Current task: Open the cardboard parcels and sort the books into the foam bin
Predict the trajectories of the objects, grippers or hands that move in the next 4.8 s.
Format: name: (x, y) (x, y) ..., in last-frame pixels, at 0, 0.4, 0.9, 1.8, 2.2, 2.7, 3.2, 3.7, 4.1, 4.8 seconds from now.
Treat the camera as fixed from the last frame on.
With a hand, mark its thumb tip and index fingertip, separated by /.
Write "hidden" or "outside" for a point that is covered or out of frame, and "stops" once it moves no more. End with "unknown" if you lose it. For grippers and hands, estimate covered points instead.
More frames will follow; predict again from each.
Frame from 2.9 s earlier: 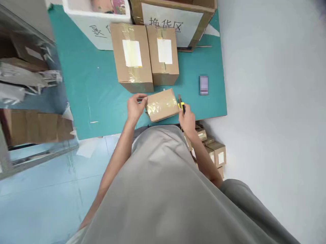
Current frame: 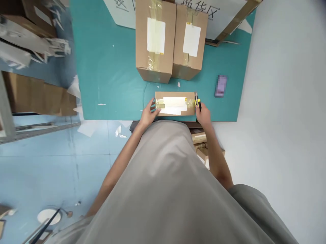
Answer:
small cardboard box: (175, 104) (175, 104) (175, 103) (176, 105) (172, 107) (164, 105) (178, 100) stops
yellow and black utility knife: (198, 104) (175, 106) (169, 103) (202, 108) (204, 113) (188, 109) (195, 96) (177, 109) (168, 107) (176, 116)
left hand: (160, 108)/(155, 96) (161, 109)/(161, 100) (162, 108)/(160, 99) (161, 109)/(160, 100) (155, 108)/(155, 99) (143, 103)/(141, 96) (162, 95)/(163, 89) (165, 93)/(164, 90) stops
right hand: (198, 105)/(197, 105) (176, 108)/(175, 100) (169, 106)/(167, 99) (204, 109)/(201, 106) (202, 116)/(199, 111) (184, 109)/(187, 115) (192, 99)/(193, 100) (178, 115)/(178, 103) (167, 111)/(170, 100) (175, 120)/(178, 109)

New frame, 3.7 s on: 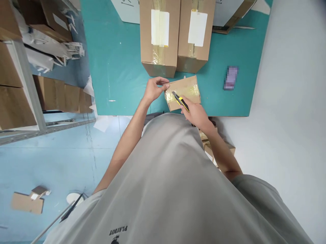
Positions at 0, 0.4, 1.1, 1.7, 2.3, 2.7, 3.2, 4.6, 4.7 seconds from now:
small cardboard box: (182, 93) (182, 93) (183, 94) (184, 94) (182, 95) (182, 95) (184, 96) (166, 93) (166, 94)
yellow and black utility knife: (181, 102) (171, 101) (180, 109) (209, 100) (204, 96) (205, 95) (209, 107) (208, 93) (208, 93)
left hand: (170, 86)/(168, 83) (169, 87)/(168, 83) (170, 86)/(168, 85) (194, 102)/(198, 94) (193, 102)/(197, 92) (192, 101)/(197, 92) (193, 101)/(196, 92) (146, 105)/(145, 107) (149, 110)/(149, 108)
right hand: (182, 108)/(182, 96) (172, 104)/(175, 94) (180, 112)/(183, 103) (204, 105)/(205, 99) (202, 101)/(205, 93) (203, 101)/(205, 93) (205, 115)/(206, 110) (180, 94)/(187, 79) (178, 92)/(187, 77)

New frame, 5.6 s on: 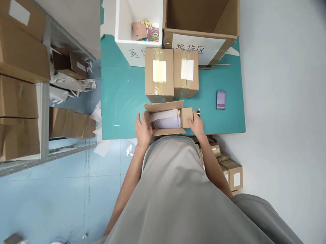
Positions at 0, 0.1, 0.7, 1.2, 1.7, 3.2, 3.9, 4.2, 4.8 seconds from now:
small cardboard box: (166, 119) (170, 119) (179, 116) (179, 119) (164, 152) stops
book with colorful cover: (168, 122) (168, 122) (168, 122) (170, 125) (163, 124) (175, 90) (168, 97) (165, 102) (162, 94)
white packing paper: (162, 116) (162, 116) (173, 114) (169, 119) (154, 118) (159, 160) stops
left hand: (148, 127)/(144, 113) (144, 126)/(143, 111) (163, 114)/(166, 114) (160, 121)/(161, 117) (149, 117)/(151, 114) (155, 105)/(157, 99) (142, 101)/(142, 93) (161, 111)/(167, 103) (153, 105)/(143, 94)
right hand: (189, 118)/(192, 110) (189, 118)/(190, 112) (180, 119)/(179, 117) (177, 120)/(176, 118) unknown

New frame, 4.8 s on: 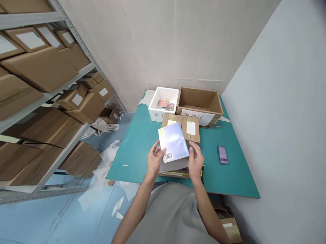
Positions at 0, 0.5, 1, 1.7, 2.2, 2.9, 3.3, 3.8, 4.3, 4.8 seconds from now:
book with colorful cover: (174, 142) (174, 142) (170, 146) (173, 148) (176, 141) (184, 148) (170, 143) (154, 153) (168, 158) (166, 103)
left hand: (166, 149)/(160, 141) (176, 156)/(170, 143) (164, 149)/(165, 148) (163, 150)/(165, 148) (176, 156)/(173, 147) (186, 164)/(185, 158) (162, 146)/(161, 144) (163, 151)/(165, 147) (160, 157)/(159, 150) (157, 131)/(156, 127)
right hand: (190, 148)/(187, 143) (180, 151)/(179, 144) (181, 149)/(180, 143) (180, 149)/(178, 147) (178, 150)/(176, 146) (180, 148)/(171, 150) (182, 147)/(180, 143) (160, 164)/(156, 159) (173, 150)/(173, 146) (174, 126)/(172, 125)

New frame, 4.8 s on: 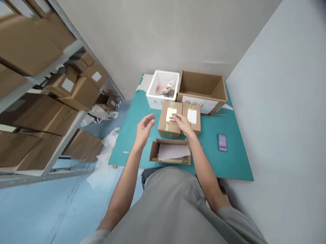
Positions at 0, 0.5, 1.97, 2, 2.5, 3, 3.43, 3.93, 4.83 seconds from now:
white packing paper: (173, 152) (173, 153) (72, 147) (70, 147) (112, 141) (112, 141) (112, 141) (112, 141) hidden
left hand: (154, 120)/(153, 115) (169, 161)/(170, 151) unknown
right hand: (173, 114)/(171, 113) (177, 155)/(177, 147) (73, 160)/(75, 158) (76, 159)/(79, 157) (171, 151)/(177, 148) (190, 153)/(190, 154) (190, 152)/(190, 152) (191, 152)/(190, 151) (192, 159)/(189, 156)

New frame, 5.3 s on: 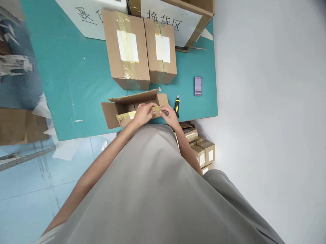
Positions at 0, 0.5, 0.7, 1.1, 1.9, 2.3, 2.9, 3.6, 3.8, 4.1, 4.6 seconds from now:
left hand: (154, 110)/(158, 108) (157, 112)/(160, 107) (157, 112)/(160, 106) (158, 113)/(160, 107) (153, 113)/(155, 113) (153, 111)/(153, 113) (152, 117)/(154, 109) (153, 110)/(153, 103) (153, 110)/(154, 107) (155, 110)/(158, 109) (143, 103)/(143, 104)
right hand: (159, 111)/(159, 112) (159, 111)/(159, 113) (159, 110)/(159, 113) (158, 111)/(158, 114) (157, 113)/(155, 113) (158, 113)/(155, 113) (156, 113)/(153, 109) (154, 108)/(150, 108) (154, 110)/(150, 110) (158, 110)/(158, 107) (156, 111)/(157, 113)

